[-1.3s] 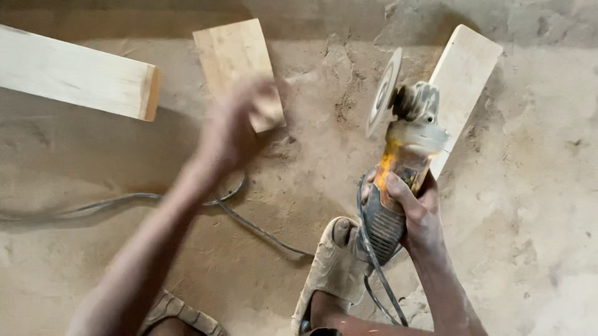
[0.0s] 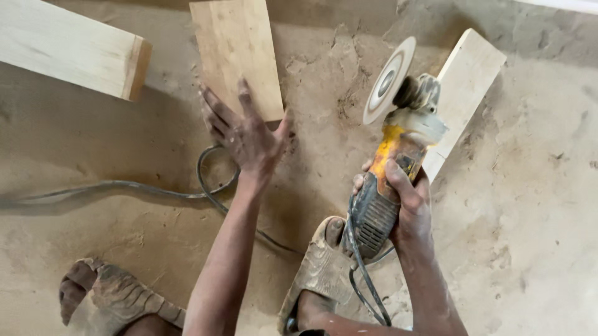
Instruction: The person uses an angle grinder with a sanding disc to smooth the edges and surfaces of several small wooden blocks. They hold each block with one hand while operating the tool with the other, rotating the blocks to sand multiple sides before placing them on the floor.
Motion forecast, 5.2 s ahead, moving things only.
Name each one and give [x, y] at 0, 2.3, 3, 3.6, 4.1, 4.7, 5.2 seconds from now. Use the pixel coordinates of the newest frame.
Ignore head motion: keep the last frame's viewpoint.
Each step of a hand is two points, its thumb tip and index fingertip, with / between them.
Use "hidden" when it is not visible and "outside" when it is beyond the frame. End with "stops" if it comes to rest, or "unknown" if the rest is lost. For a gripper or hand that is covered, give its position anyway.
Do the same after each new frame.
yellow and black corded angle grinder: [396, 154] [378, 146] [418, 140] [423, 139] [395, 132] [370, 110] [369, 111]
small rectangular wooden block: [237, 58] [242, 23] [241, 32] stops
left hand: [292, 114]/[237, 76] [298, 30]/outside [345, 233]/[347, 217] [356, 232]/[351, 222] [375, 229]/[360, 198] [338, 193]/[330, 176] [290, 262]/[291, 241]
right hand: [392, 166]/[384, 157] [370, 153]/[354, 152] [411, 149]/[396, 138] [435, 147]/[407, 132] [406, 144]/[382, 131] [340, 138]/[364, 142] [340, 140]/[364, 146]

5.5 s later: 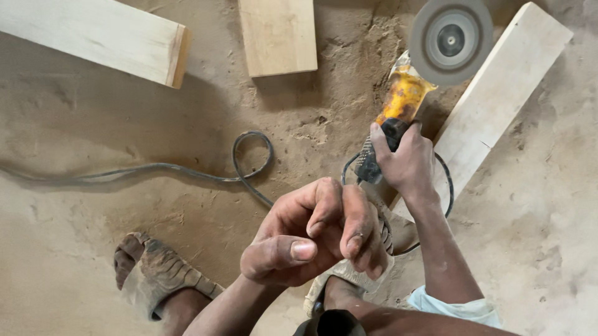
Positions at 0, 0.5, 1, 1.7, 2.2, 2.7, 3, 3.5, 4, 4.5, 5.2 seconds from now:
yellow and black corded angle grinder: [406, 95] [407, 95] [408, 95] [408, 95] [408, 95] [409, 91] [386, 66] [376, 65] [385, 65] [399, 58] [377, 121]
small rectangular wooden block: [278, 21] [278, 21] [278, 21] [244, 48] [266, 39] [265, 38] [265, 38] [265, 38] [265, 38] [265, 38] [285, 81]
left hand: [304, 251]/[310, 233] [286, 206]/[292, 203] [335, 21]/outside [260, 78]/[199, 47] [301, 79]/[283, 41] [388, 173]/[367, 114] [402, 143]/[370, 118] [366, 167]/[358, 144] [352, 159]/[351, 146] [341, 147]/[318, 117] [280, 149]/[211, 58]
right hand: [373, 127]/[399, 136] [374, 139]/[391, 148] [374, 157]/[389, 170] [375, 169]/[388, 167] [388, 167]/[396, 167] [428, 151]/[418, 137] [416, 115]/[398, 110] [403, 66]/[356, 71] [407, 36]/[365, 50] [382, 75]/[378, 75] [361, 149]/[386, 107]

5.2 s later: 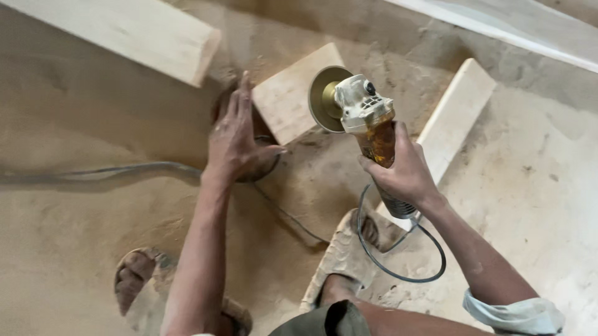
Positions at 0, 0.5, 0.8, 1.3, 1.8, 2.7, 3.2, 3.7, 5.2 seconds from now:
yellow and black corded angle grinder: [374, 135] [343, 128] [402, 115] [466, 140] [366, 135] [329, 146] [396, 160] [363, 171] [311, 152]
left hand: [292, 154]/[244, 66] [291, 150]/[228, 74] [270, 144]/[238, 72] [435, 274]/[423, 208] [386, 213]/[365, 170] [368, 199]/[350, 175] [390, 232]/[379, 180] [354, 245]/[341, 199] [336, 217]/[330, 213]
right hand: [364, 157]/[383, 125] [332, 151]/[353, 114] [375, 137]/[407, 102] [429, 139]/[478, 114] [340, 150]/[371, 122] [321, 150]/[349, 131] [369, 147]/[404, 135] [342, 166]/[374, 147] [317, 166]/[346, 136]

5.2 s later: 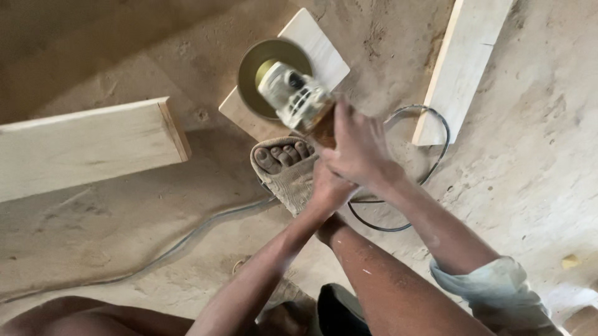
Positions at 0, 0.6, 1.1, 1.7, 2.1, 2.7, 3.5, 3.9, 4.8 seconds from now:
yellow and black corded angle grinder: [316, 121] [411, 75] [363, 118] [433, 141] [427, 133] [434, 140] [354, 118] [341, 113] [388, 121]
small rectangular wooden block: [284, 78] [284, 78] [284, 78] [266, 59] [265, 101] [312, 84] stops
left hand: [369, 175]/[362, 168] [429, 155]/[410, 113] [404, 180]/[390, 156] [314, 42]/outside [218, 113]/[201, 97] [276, 122]/[277, 72] [386, 138]/[334, 116] [353, 119]/[338, 111] [401, 131]/[379, 115]
right hand: [328, 141]/[345, 91] [371, 91]/[407, 47] [360, 130]/[390, 89] [409, 139]/[446, 110] [405, 143]/[444, 112] [404, 143]/[444, 103] [342, 137]/[360, 97] [353, 116]/[366, 95] [402, 109]/[403, 109]

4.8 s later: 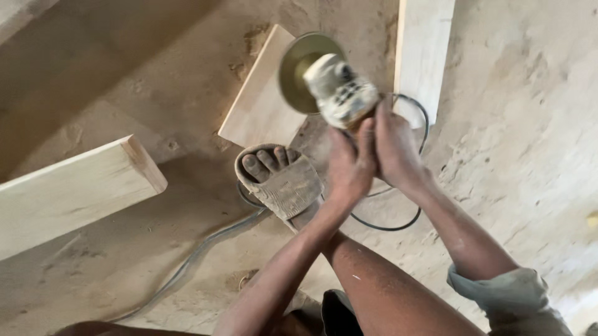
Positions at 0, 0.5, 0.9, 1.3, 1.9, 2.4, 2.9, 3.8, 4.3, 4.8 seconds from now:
yellow and black corded angle grinder: [355, 114] [361, 101] [418, 107] [340, 118] [357, 71] [408, 102] [390, 103] [358, 105] [300, 123] [346, 47]
small rectangular wooden block: [271, 91] [271, 91] [271, 91] [271, 91] [271, 91] [287, 82] [241, 66] [274, 80] stops
left hand: [366, 123]/[346, 110] [375, 103]/[355, 98] [370, 129]/[348, 100] [292, 157]/[212, 139] [296, 152]/[221, 139] [295, 115]/[238, 76] [228, 64]/[225, 33] [327, 141]/[298, 124] [312, 112]/[314, 107] [359, 28]/[339, 36]
right hand: [366, 100]/[370, 100] [383, 94]/[377, 102] [387, 110]/[428, 72] [337, 137]/[360, 96] [338, 93]/[371, 45] [378, 109]/[408, 73] [243, 49]/[269, 4] [341, 121]/[363, 76] [314, 120]/[323, 99] [353, 48]/[356, 58]

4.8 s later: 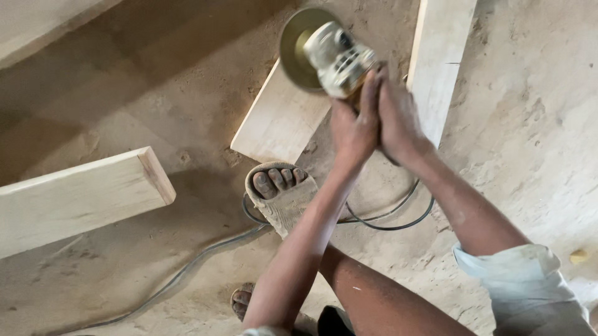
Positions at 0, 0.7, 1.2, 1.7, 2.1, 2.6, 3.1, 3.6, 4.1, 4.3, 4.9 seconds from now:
yellow and black corded angle grinder: [357, 84] [333, 153] [397, 114] [425, 142] [425, 151] [410, 145] [380, 167] [338, 166] [404, 124] [399, 139] [429, 149]
small rectangular wooden block: [285, 110] [285, 110] [285, 110] [287, 111] [262, 112] [291, 109] [305, 133] stops
left hand: [371, 71]/[351, 72] [348, 153]/[345, 145] [418, 101]/[396, 104] [329, 107]/[334, 50] [220, 91]/[232, 40] [258, 158]/[264, 79] [306, 182]/[293, 159] [351, 166]/[348, 156] [421, 121]/[392, 122] [415, 142]/[385, 138] [408, 163]/[385, 139]
right hand: [364, 87]/[365, 94] [357, 157]/[365, 142] [414, 110]/[401, 116] [406, 144]/[442, 116] [397, 155]/[432, 126] [389, 150]/[424, 114] [361, 181]/[394, 140] [352, 176]/[363, 153] [417, 131]/[397, 143] [421, 137]/[402, 139] [409, 155]/[432, 137]

